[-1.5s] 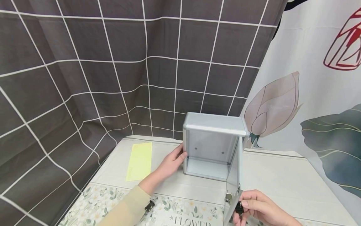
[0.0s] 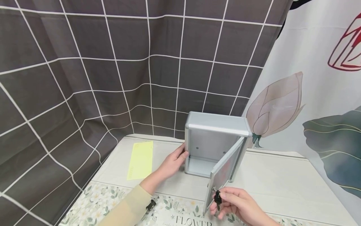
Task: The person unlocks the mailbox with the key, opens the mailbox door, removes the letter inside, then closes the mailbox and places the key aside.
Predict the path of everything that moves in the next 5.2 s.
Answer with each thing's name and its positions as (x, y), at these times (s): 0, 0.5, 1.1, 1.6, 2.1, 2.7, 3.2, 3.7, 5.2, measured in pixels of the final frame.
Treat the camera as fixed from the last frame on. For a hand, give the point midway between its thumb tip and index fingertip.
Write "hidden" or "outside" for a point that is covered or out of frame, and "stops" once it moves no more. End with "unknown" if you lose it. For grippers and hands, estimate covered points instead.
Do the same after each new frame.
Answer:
silver mailbox door with red characters: (224, 174) (220, 170) (216, 165) (214, 161) (213, 157) (213, 155) stops
bunch of black-headed keys: (218, 198) (208, 190) (200, 180) (197, 173) (195, 167) (194, 163) (194, 161) stops
right hand: (219, 199) (210, 192) (202, 181) (198, 175) (195, 168) (194, 163) (195, 161) stops

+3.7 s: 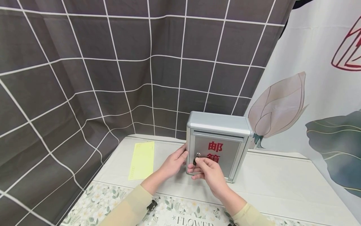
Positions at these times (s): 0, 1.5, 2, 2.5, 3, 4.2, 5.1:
bunch of black-headed keys: (195, 161) (196, 159) (198, 158) (198, 158) (198, 159) (196, 163) (207, 176)
right hand: (196, 162) (195, 161) (196, 163) (201, 164) (201, 165) (197, 166) (208, 177)

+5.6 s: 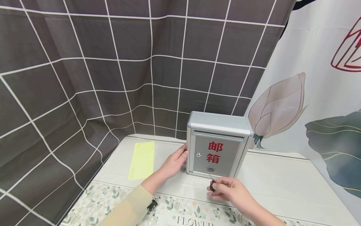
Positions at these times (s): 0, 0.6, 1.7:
bunch of black-headed keys: (212, 185) (212, 194) (210, 199)
right hand: (214, 187) (213, 198) (210, 202)

